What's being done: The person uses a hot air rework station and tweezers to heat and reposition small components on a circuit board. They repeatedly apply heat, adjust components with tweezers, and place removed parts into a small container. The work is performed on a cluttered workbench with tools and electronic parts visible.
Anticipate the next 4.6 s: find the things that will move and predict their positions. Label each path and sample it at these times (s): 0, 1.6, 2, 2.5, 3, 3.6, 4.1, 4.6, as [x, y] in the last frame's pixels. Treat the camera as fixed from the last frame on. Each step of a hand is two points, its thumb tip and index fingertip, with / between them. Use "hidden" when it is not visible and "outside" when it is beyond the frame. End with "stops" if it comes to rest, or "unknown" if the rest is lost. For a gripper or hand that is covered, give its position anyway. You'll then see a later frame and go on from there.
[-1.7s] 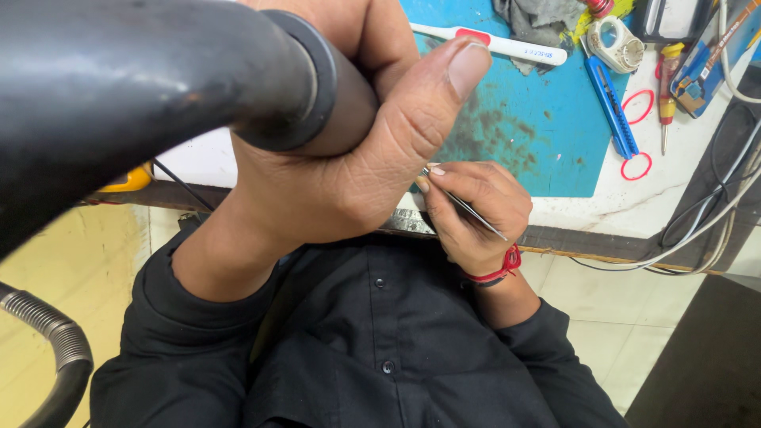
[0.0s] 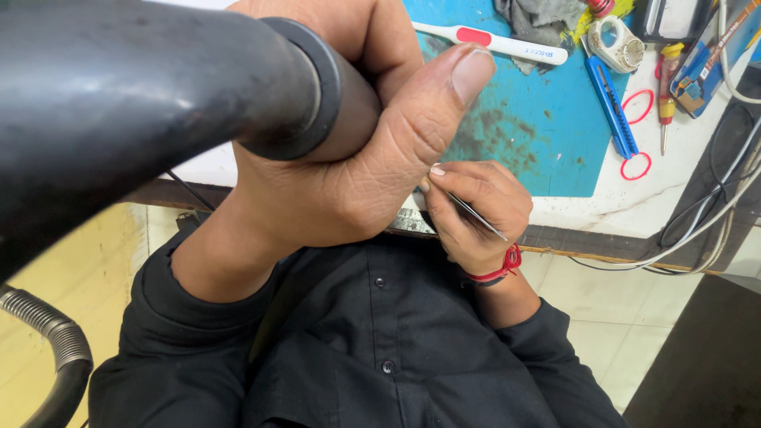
black hot air gun: [306, 93] [296, 99] [298, 100] [298, 104] stops
left hand: [460, 63]/[399, 129] [454, 74]/[398, 137] [457, 77]/[400, 138] [451, 78]/[398, 140] [440, 87]/[396, 144] stops

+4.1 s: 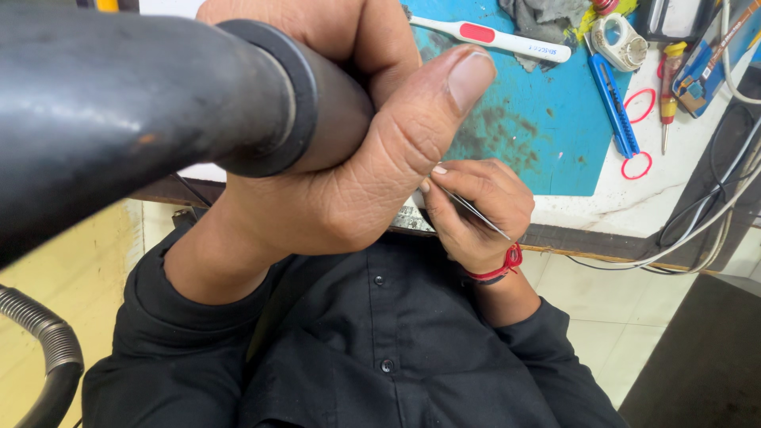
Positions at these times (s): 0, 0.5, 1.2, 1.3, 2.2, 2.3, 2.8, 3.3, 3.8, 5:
black hot air gun: [289, 101] [290, 102] [285, 104] [247, 135] hidden hidden hidden hidden hidden hidden
metal tweezers: [457, 196] [458, 197] [458, 197] [458, 195] [449, 184] [448, 183] [455, 184] [472, 182] [478, 174] [447, 166]
round blue-rimmed container: hidden hidden hidden hidden [244, 59] [244, 59] [244, 59] [244, 59] [244, 59] [363, 136]
left hand: [440, 84]/[394, 141] [443, 81]/[394, 142] [452, 78]/[399, 133] [431, 99]/[373, 150] outside outside outside/[15, 101] [350, 131]/[355, 88] [320, 106]/[215, 26] [405, 165]/[327, 90]
right hand: [426, 179]/[440, 173] [427, 180]/[440, 173] [427, 179]/[441, 173] [426, 179]/[440, 173] [424, 174]/[440, 166] [424, 174]/[440, 166] [431, 173]/[450, 167] [454, 172]/[473, 165] [459, 168]/[482, 156] [424, 160]/[441, 146]

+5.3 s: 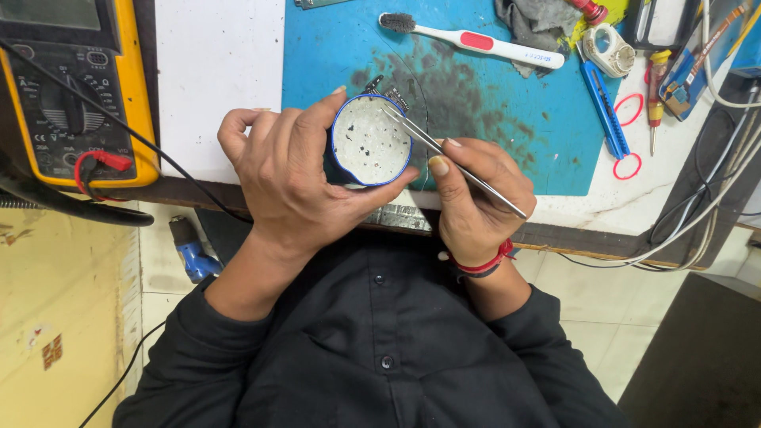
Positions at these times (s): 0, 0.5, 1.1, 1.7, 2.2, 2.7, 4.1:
metal tweezers: [454, 163] [458, 164] [467, 142] [467, 143] [466, 144] [467, 144] [493, 136]
round blue-rimmed container: [370, 140] [368, 141] [268, 64] stops
left hand: [409, 173]/[337, 96] [411, 173]/[333, 100] [323, 108]/[228, 32] [317, 112]/[265, 63] [316, 113]/[268, 65] [316, 112]/[270, 66] [324, 117]/[288, 84]
right hand: [436, 161]/[450, 144] [443, 165]/[455, 151] [446, 138]/[457, 125] [444, 138]/[454, 122] [441, 139]/[455, 123] [443, 139]/[453, 123] [479, 137]/[494, 118]

